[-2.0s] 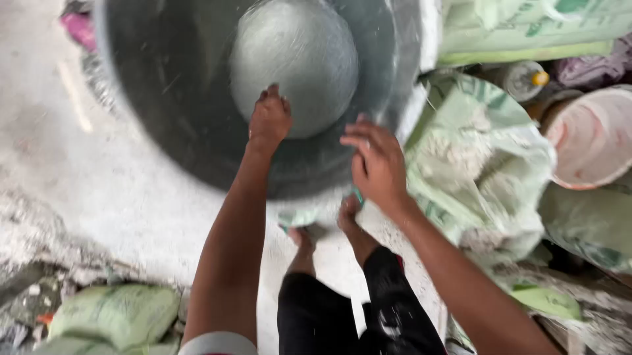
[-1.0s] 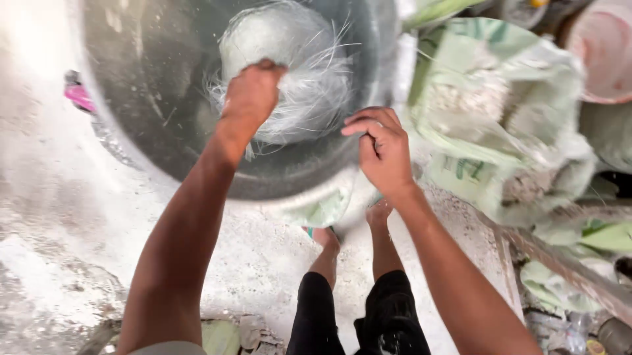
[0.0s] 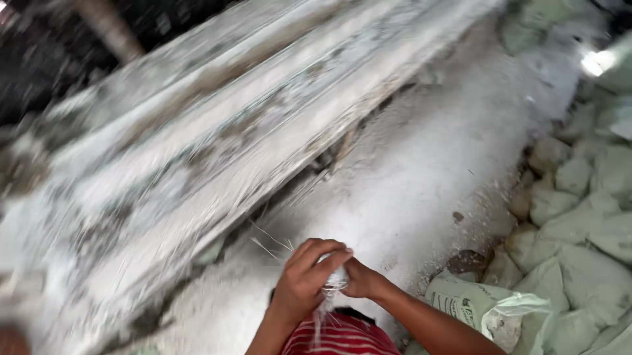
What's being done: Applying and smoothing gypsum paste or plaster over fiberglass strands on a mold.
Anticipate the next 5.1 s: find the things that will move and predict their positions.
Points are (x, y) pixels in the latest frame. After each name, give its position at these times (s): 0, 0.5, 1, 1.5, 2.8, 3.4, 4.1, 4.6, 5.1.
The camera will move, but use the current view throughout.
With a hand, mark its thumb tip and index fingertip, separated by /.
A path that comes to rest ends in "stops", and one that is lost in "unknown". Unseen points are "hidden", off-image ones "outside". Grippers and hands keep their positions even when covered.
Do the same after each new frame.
bundle of white fiberglass strands: (336, 280) (455, 143) (559, 20) outside hidden outside outside outside outside
left hand: (340, 269)/(350, 250) (458, 116)/(488, 83) (518, 42)/(516, 44) outside outside outside outside outside (326, 29)/(321, 35)
right hand: (329, 287)/(317, 263) (444, 147)/(437, 144) (561, 13)/(561, 6) outside unknown

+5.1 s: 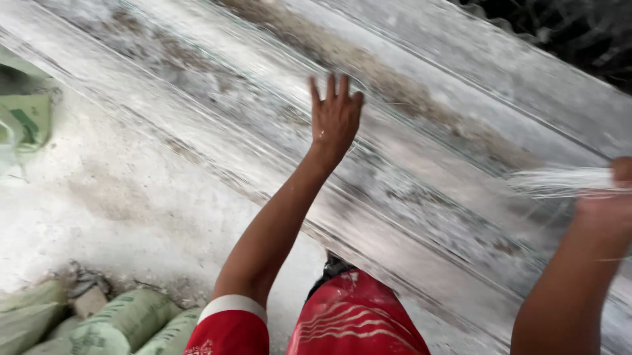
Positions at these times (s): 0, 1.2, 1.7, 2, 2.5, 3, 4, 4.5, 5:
bundle of white fiberglass strands: (578, 182) outside outside outside hidden hidden hidden hidden hidden
left hand: (362, 104)/(355, 102) outside outside outside outside outside outside outside outside
right hand: (627, 172)/(610, 186) outside outside outside outside outside (25, 56)/(41, 47) outside outside

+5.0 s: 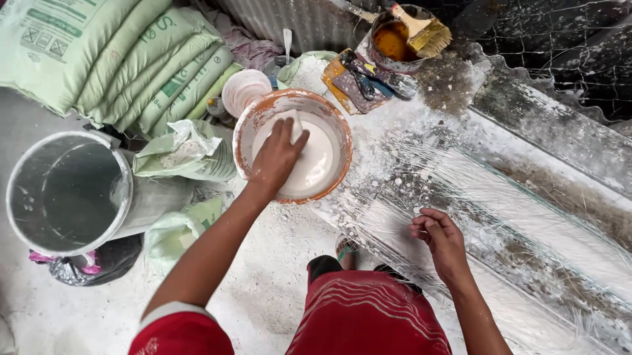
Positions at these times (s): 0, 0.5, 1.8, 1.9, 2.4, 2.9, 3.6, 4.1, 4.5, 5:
small white plastic scoop: (290, 126) (305, 160) (452, 155) (454, 158) (573, 203) outside outside outside outside outside
left hand: (295, 151)/(302, 127) (295, 154)/(292, 155) (447, 161)/(444, 141) (450, 162)/(448, 142) (563, 215)/(578, 193) outside outside outside outside outside
right hand: (430, 220)/(423, 211) (446, 230)/(438, 221) (626, 336)/(625, 324) (631, 344)/(631, 332) outside outside outside outside outside outside

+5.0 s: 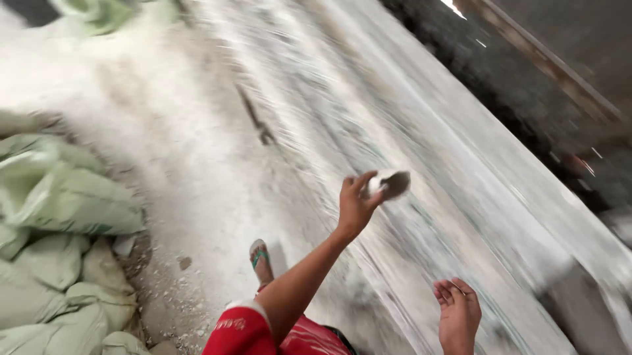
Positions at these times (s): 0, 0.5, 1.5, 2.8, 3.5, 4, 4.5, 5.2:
small white plastic scoop: (390, 184) (178, 122) outside outside outside outside outside outside
left hand: (381, 193)/(374, 172) (164, 123)/(169, 123) outside outside outside outside outside outside
right hand: (454, 287)/(453, 279) (253, 127)/(251, 133) outside outside outside outside outside (172, 68)/(180, 69)

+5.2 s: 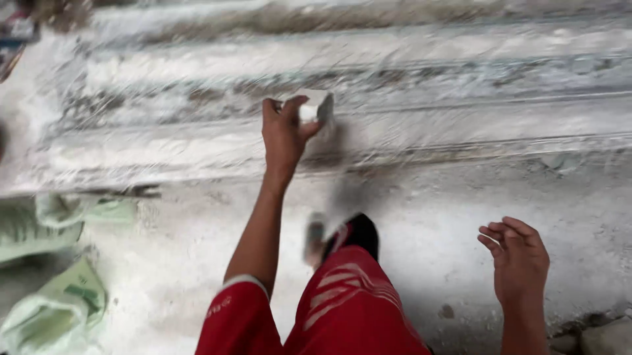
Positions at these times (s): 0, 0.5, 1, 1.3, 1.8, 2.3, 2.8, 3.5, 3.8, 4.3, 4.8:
small white plastic scoop: (313, 106) (580, 73) outside outside outside outside outside (395, 196) (263, 165) (58, 93) (35, 93)
left hand: (317, 121)/(307, 97) (570, 97)/(570, 70) outside outside outside outside outside (389, 215)/(388, 206) (266, 185)/(268, 176) (68, 105)/(74, 108) (55, 92)/(55, 115)
right hand: (510, 227)/(505, 218) outside outside outside outside outside outside (457, 103)/(442, 102) (342, 67)/(328, 57) (162, 66)/(146, 46) (127, 72)/(117, 56)

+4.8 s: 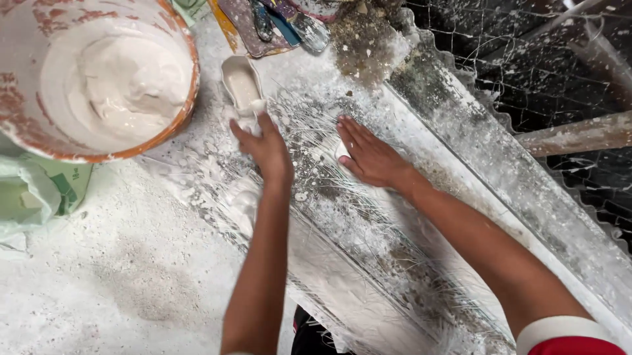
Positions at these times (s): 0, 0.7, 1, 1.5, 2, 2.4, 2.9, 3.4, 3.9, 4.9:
left hand: (259, 112)/(228, 116) outside/(327, 328) outside outside outside outside outside outside outside outside
right hand: (338, 155)/(340, 121) (446, 267)/(438, 232) (526, 345)/(517, 313) outside outside outside outside outside outside outside

